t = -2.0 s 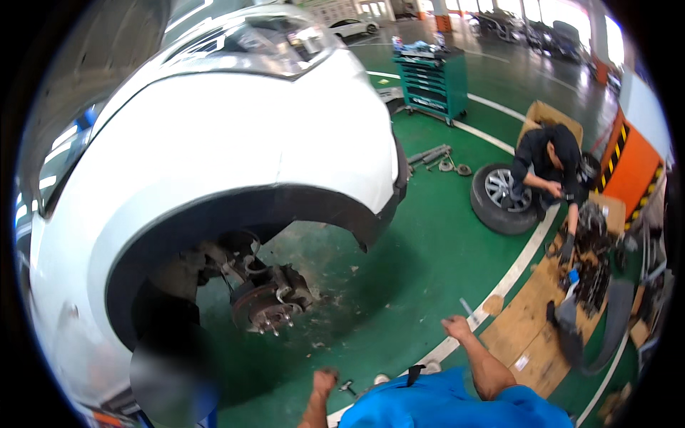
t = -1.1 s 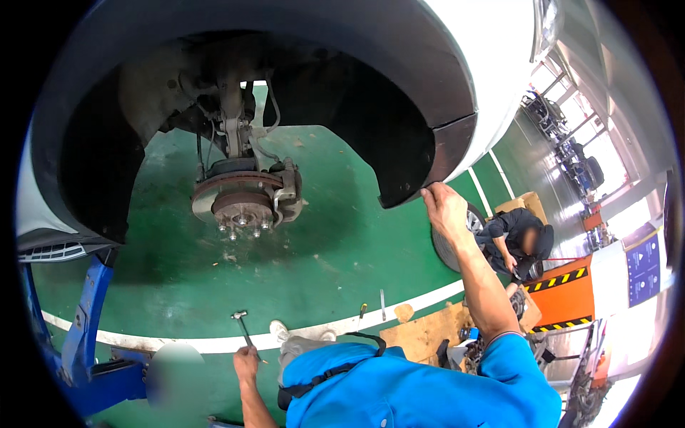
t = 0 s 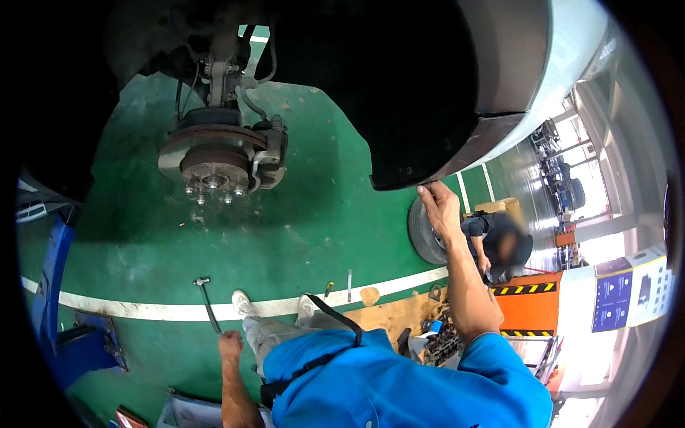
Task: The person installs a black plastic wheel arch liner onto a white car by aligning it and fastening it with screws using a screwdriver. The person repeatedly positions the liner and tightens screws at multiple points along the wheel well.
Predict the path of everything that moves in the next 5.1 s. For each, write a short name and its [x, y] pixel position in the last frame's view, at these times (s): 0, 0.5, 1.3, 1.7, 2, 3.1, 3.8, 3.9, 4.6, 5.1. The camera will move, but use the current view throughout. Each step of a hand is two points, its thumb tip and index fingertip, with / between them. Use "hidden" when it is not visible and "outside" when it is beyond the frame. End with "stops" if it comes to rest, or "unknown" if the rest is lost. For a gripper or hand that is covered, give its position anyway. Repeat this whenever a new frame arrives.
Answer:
left hand: [235, 332]/[238, 335] [286, 294]/[284, 292] [288, 300]/[285, 297] [263, 333]/[263, 334] [275, 309]/[273, 306] [369, 204]/[353, 185] [377, 194]/[357, 180] [376, 195]/[354, 178] [397, 168]/[385, 162] [401, 155]/[382, 127]
right hand: [421, 188]/[424, 190] [425, 188]/[428, 188] [425, 197]/[427, 195] [429, 189]/[428, 191] [428, 186]/[428, 187] [413, 183]/[418, 188] [414, 184]/[419, 188] [414, 185]/[418, 188] [410, 184]/[414, 193] [316, 257]/[316, 261]

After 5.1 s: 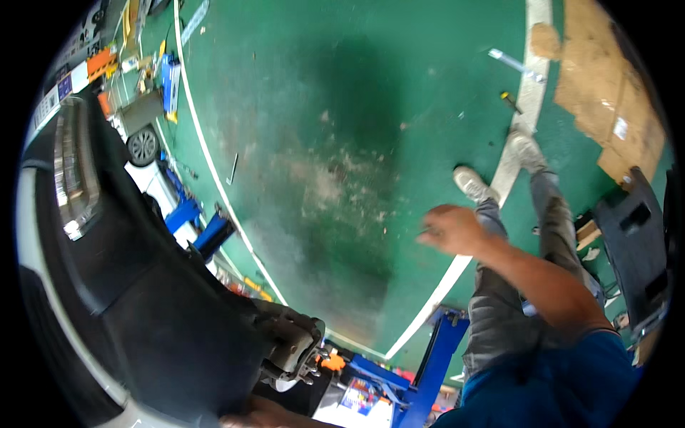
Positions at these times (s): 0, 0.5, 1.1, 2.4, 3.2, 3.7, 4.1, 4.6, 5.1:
left hand: [220, 415]/[208, 395] [234, 426]/outside outside outside outside outside outside outside outside
right hand: [423, 245]/[434, 234] [472, 234]/[475, 233] [457, 223]/[459, 223] [453, 233]/[455, 233] [447, 232]/[447, 231] [448, 230]/[450, 230] [456, 227]/[457, 228] [326, 272]/[309, 264] [219, 289]/[212, 299]

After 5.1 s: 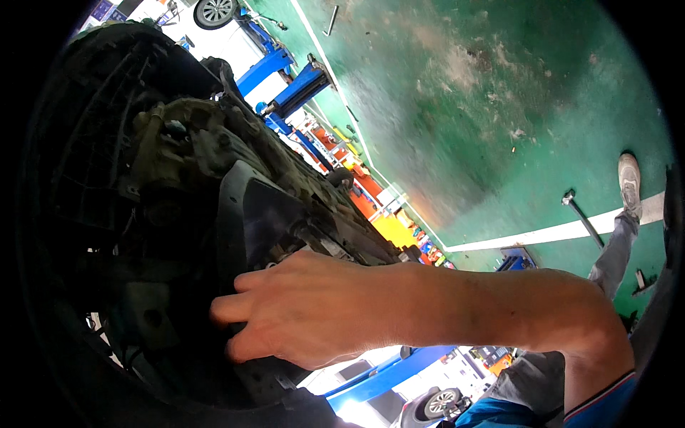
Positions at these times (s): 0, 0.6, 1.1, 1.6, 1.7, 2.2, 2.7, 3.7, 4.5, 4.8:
black plastic wheel arch liner: hidden hidden hidden hidden hidden hidden [183, 366] [144, 350] [135, 348] [136, 350]
left hand: [283, 421]/[260, 412] [274, 415]/[252, 403] [268, 402]/[248, 389] [288, 396]/[271, 373] [300, 398]/[284, 373] outside/[283, 413] [455, 416]/[465, 368] [313, 412]/[290, 427] [306, 393]/[290, 403] [318, 400]/outside
right hand: [267, 344]/[256, 349] [247, 327]/[228, 318] [285, 368]/[242, 346] [380, 408]/[364, 388] outside/[388, 424] outside outside outside outside outside

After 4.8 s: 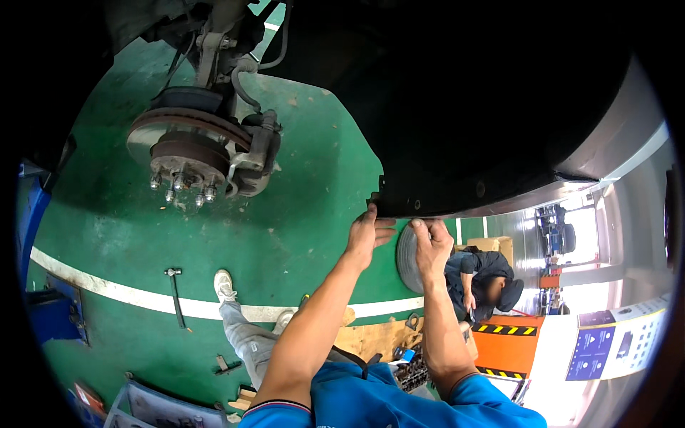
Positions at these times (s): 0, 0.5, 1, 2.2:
left hand: [371, 203]/[384, 210] [359, 205]/[365, 209] [370, 180]/[376, 183] [421, 225]/[408, 201]

